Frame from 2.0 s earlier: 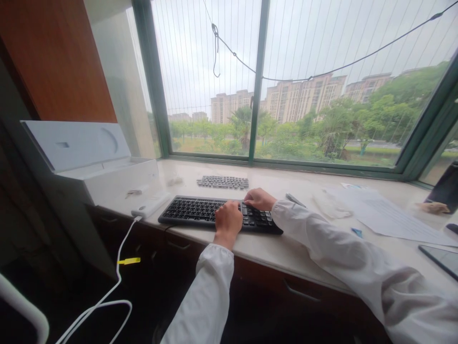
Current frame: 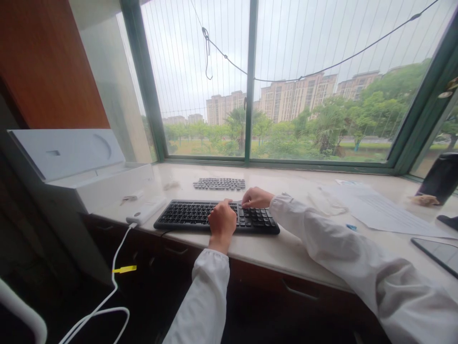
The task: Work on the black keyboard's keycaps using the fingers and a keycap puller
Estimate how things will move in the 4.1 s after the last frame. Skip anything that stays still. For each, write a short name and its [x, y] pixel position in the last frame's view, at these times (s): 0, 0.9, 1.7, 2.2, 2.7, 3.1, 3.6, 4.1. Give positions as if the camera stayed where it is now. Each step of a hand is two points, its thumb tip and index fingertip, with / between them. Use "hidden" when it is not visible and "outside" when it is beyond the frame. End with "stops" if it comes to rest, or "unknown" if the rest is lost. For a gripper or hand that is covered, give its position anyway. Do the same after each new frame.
black keycap: hidden hidden hidden hidden hidden [238, 190] [241, 185] [225, 216]
left hand: [227, 206]/[232, 201] [227, 207]/[231, 202] [226, 206]/[231, 202] [228, 206]/[235, 203] [212, 230]/[222, 235] [211, 232]/[221, 235] [211, 232]/[220, 236] [211, 231]/[221, 231]
right hand: [244, 208]/[243, 208] [242, 212]/[241, 213] [249, 225]/[247, 224] [247, 198]/[247, 198] [240, 189]/[240, 188] [237, 191]/[239, 189] [240, 186]/[241, 184] [225, 217]/[225, 212]

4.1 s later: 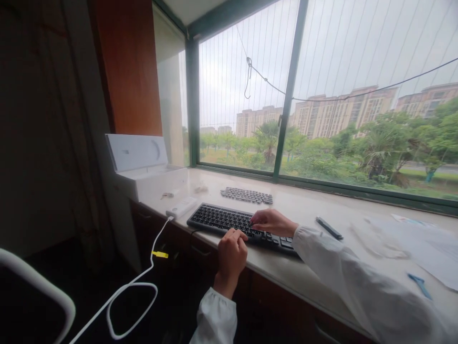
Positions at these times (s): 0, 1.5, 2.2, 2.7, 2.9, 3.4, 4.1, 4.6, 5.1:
left hand: [238, 238]/[247, 241] [241, 235]/[249, 231] [244, 233]/[249, 232] [243, 233]/[249, 233] [243, 233]/[249, 233] [242, 234]/[250, 233] [238, 234]/[244, 226] stops
right hand: [253, 227]/[251, 223] [251, 235]/[252, 235] [251, 234]/[252, 237] [251, 233]/[252, 238] [252, 233]/[254, 239] [253, 233]/[254, 239] [253, 230]/[252, 234] [274, 210]/[274, 213] [270, 201]/[272, 201]

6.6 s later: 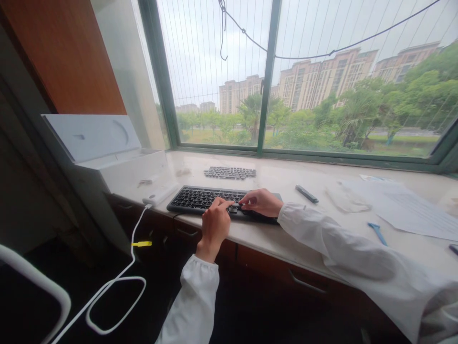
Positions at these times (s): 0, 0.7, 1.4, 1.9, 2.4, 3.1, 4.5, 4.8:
left hand: [224, 207]/[234, 201] [225, 209]/[237, 203] [224, 209]/[236, 204] [225, 210]/[237, 206] [227, 211]/[237, 207] [229, 210]/[237, 210] stops

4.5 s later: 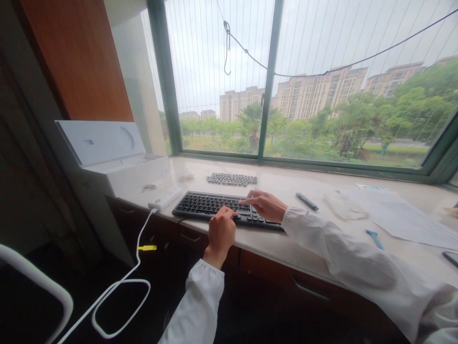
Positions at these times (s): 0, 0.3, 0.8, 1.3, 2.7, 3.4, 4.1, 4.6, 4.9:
right hand: [254, 205]/[239, 206] [256, 210]/[241, 214] [256, 209]/[239, 212] [245, 209]/[240, 207] [241, 213]/[241, 213] [245, 213]/[242, 213] [243, 213]/[243, 212] [244, 215]/[241, 213] [244, 217]/[240, 215]

